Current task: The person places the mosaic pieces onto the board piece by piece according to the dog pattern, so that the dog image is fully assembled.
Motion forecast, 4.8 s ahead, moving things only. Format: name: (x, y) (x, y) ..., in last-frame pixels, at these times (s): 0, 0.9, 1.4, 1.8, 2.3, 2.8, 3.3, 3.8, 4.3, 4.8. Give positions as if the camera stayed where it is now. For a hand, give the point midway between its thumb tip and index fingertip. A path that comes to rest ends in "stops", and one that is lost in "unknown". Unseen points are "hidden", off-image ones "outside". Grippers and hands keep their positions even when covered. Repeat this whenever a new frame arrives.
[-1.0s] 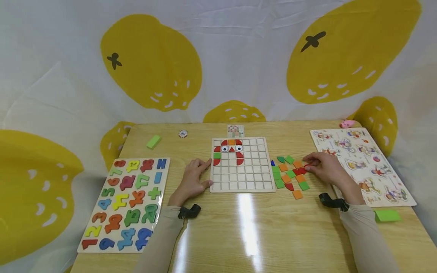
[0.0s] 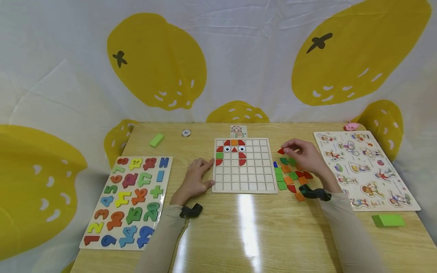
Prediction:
red quarter-circle tile: (281, 151) (227, 156) stops
red quarter-circle tile: (308, 175) (308, 175) (308, 175) (307, 172) (306, 168) (249, 161) (226, 162) stops
right hand: (284, 150) (226, 154) (255, 155) (306, 173) (303, 166) (249, 165) (224, 166) (227, 163) (227, 163) (285, 159)

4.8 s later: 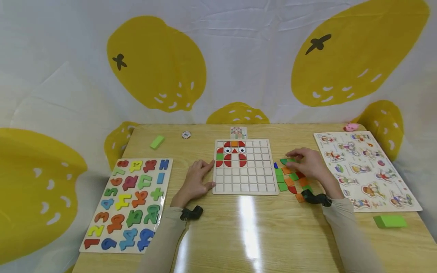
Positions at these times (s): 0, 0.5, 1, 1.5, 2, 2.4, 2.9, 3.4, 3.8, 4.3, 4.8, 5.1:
orange square tile: (300, 167) (301, 167) (252, 156) (235, 163) stops
green square tile: (292, 162) (292, 162) (292, 162) (292, 162) (292, 162) (292, 162) (293, 162) (294, 162) (294, 164) (239, 171) stops
right hand: (286, 160) (304, 166) (252, 158) (234, 164) (238, 161) (242, 159) (287, 157) (295, 161) (294, 163) (239, 172) stops

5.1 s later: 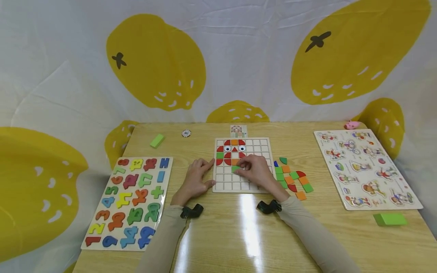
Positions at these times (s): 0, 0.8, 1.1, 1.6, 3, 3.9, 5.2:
green square tile: (278, 170) (279, 169) (279, 168) (265, 163) (236, 177) stops
green square tile: (279, 177) (279, 177) (279, 177) hidden (281, 178) (237, 184) (236, 185)
right hand: (236, 170) (277, 169) (277, 171) (263, 165) (279, 179) (234, 188) (287, 170)

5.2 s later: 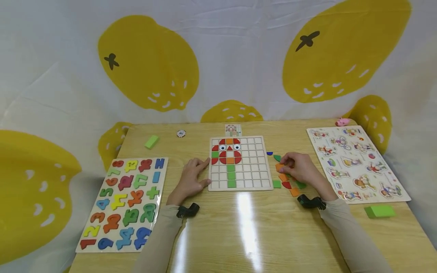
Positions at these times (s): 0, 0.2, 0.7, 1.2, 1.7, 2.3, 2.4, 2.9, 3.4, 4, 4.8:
orange square tile: (280, 168) (273, 158) (242, 164) (238, 167) stops
orange square tile: (283, 177) (283, 177) (283, 177) (283, 177) (283, 177) (284, 176) (284, 174) (241, 174) stops
orange square tile: (297, 177) (297, 177) (297, 177) (297, 177) (297, 177) (297, 177) (297, 177) (297, 177) (297, 177) (297, 176) (263, 159)
right hand: (280, 168) (270, 160) (239, 166) (239, 169) (246, 166) (285, 177) (282, 173) (241, 178) (239, 177) (299, 177) (264, 160)

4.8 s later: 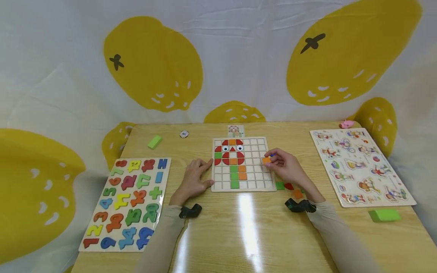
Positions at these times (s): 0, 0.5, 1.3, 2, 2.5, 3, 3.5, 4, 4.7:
orange square tile: (266, 161) (249, 167) stops
orange square tile: (298, 194) (298, 194) (298, 194) (287, 174) (252, 175) stops
dark green quarter-circle tile: (280, 159) (280, 159) (280, 159) (280, 159) (280, 159) (280, 159) (280, 160) (272, 159) (257, 168)
right hand: (267, 162) (249, 169) (292, 180) (284, 175) (251, 177) (253, 177) (281, 162) (273, 157) (256, 168)

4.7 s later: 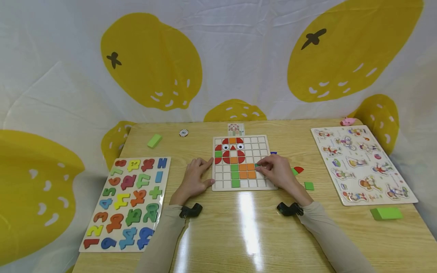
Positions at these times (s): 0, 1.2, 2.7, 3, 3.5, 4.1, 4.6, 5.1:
green square tile: (294, 171) (289, 170) (260, 174) stops
green square tile: (281, 184) (281, 184) hidden hidden (282, 184) (267, 178) (261, 182) (261, 182)
right hand: (257, 167) (292, 172) (261, 177) (262, 175) (282, 186) (268, 180) (263, 184) (286, 172)

